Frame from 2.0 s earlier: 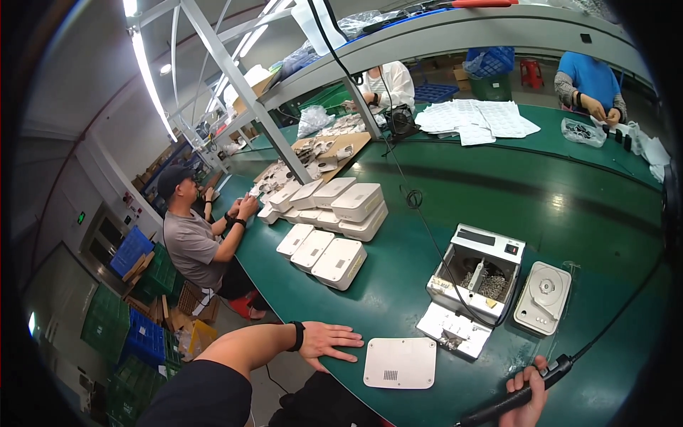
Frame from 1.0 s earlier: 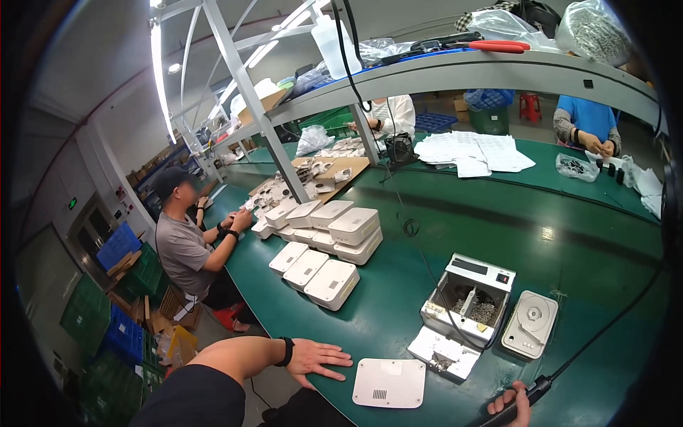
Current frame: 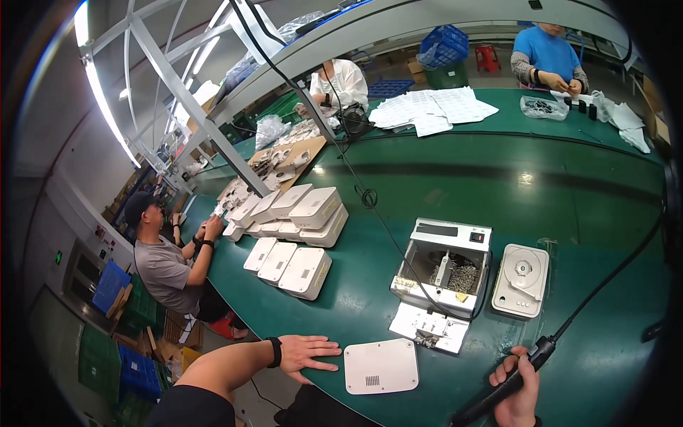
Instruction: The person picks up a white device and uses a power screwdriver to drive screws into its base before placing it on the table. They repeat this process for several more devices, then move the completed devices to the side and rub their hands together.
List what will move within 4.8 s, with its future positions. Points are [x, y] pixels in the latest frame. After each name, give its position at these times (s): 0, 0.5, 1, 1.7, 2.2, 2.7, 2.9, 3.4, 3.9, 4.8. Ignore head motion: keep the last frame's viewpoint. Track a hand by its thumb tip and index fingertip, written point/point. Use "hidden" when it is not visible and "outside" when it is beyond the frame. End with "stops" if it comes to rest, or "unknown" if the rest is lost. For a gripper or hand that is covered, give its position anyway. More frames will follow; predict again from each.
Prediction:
black corded power screwdriver: [506, 385] [509, 385] [507, 383] [506, 384] [505, 383] [522, 357] [516, 364] [500, 382] [499, 384] [501, 377]
right hand: [526, 355]/[517, 351] [540, 353]/[526, 351] [530, 353]/[520, 349] [531, 351]/[517, 350] [535, 352]/[520, 352] [521, 350]/[509, 353] [526, 353]/[515, 361] [526, 352]/[512, 349] [516, 359]/[502, 354] [513, 353]/[503, 344]

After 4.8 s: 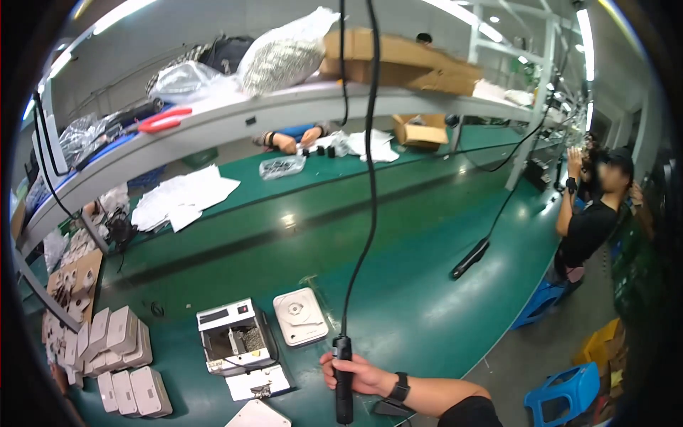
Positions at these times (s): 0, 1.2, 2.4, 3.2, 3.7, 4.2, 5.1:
white square device: [257, 416] [257, 416] [257, 416] [187, 343] [191, 299] [202, 289] [167, 273]
black corded power screwdriver: [343, 380] [320, 383] [334, 403] [337, 402] [338, 404] [334, 403] [335, 398]
left hand: outside outside outside/[238, 425] [216, 363]/[182, 339] [199, 370]/[175, 346] [223, 296]/[201, 273] [217, 285]/[176, 245]
right hand: [335, 363]/[323, 362] [296, 352]/[310, 337] [334, 369]/[337, 362] [337, 370]/[340, 362] [337, 369]/[340, 363] [334, 371]/[337, 364] [340, 375]/[342, 367]

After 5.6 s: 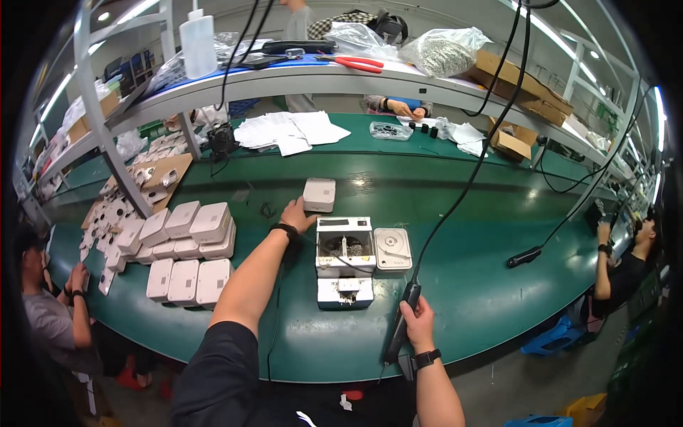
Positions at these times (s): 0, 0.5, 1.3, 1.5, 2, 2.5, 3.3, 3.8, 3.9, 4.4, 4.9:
white square device: [319, 194] [319, 194] [319, 194] [356, 177] [391, 180] [445, 210] stops
left hand: [319, 218]/[303, 196] [258, 289]/[242, 262] [323, 335]/[302, 283] [322, 336]/[302, 284] [318, 340]/[296, 285] [319, 335]/[297, 279] [322, 360]/[324, 323] [399, 329]/[391, 307] [358, 308]/[380, 297] [294, 324]/[339, 296] [370, 386]/[371, 332]
right hand: [403, 304]/[405, 299] [403, 296]/[407, 293] [382, 214]/[392, 195] [354, 207]/[367, 183] [372, 196]/[386, 190] [446, 224]/[450, 219] [495, 300]/[450, 285] [414, 357]/[391, 307] [417, 360]/[385, 309] unknown

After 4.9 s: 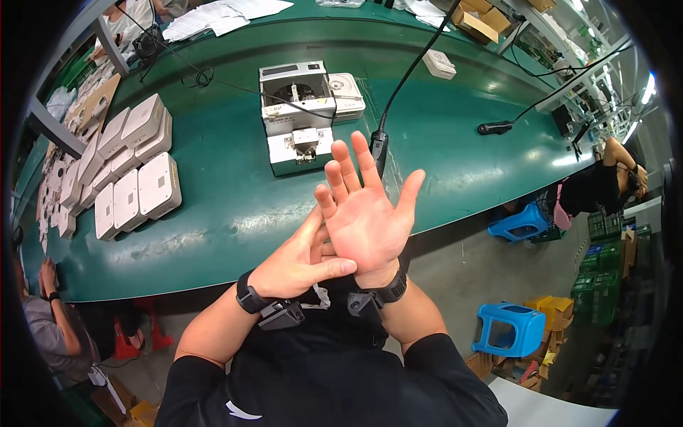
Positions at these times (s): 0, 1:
left hand: [354, 261]/[340, 191] [342, 211]/[333, 192]
right hand: [424, 173]/[358, 135] [410, 246]/[318, 155]

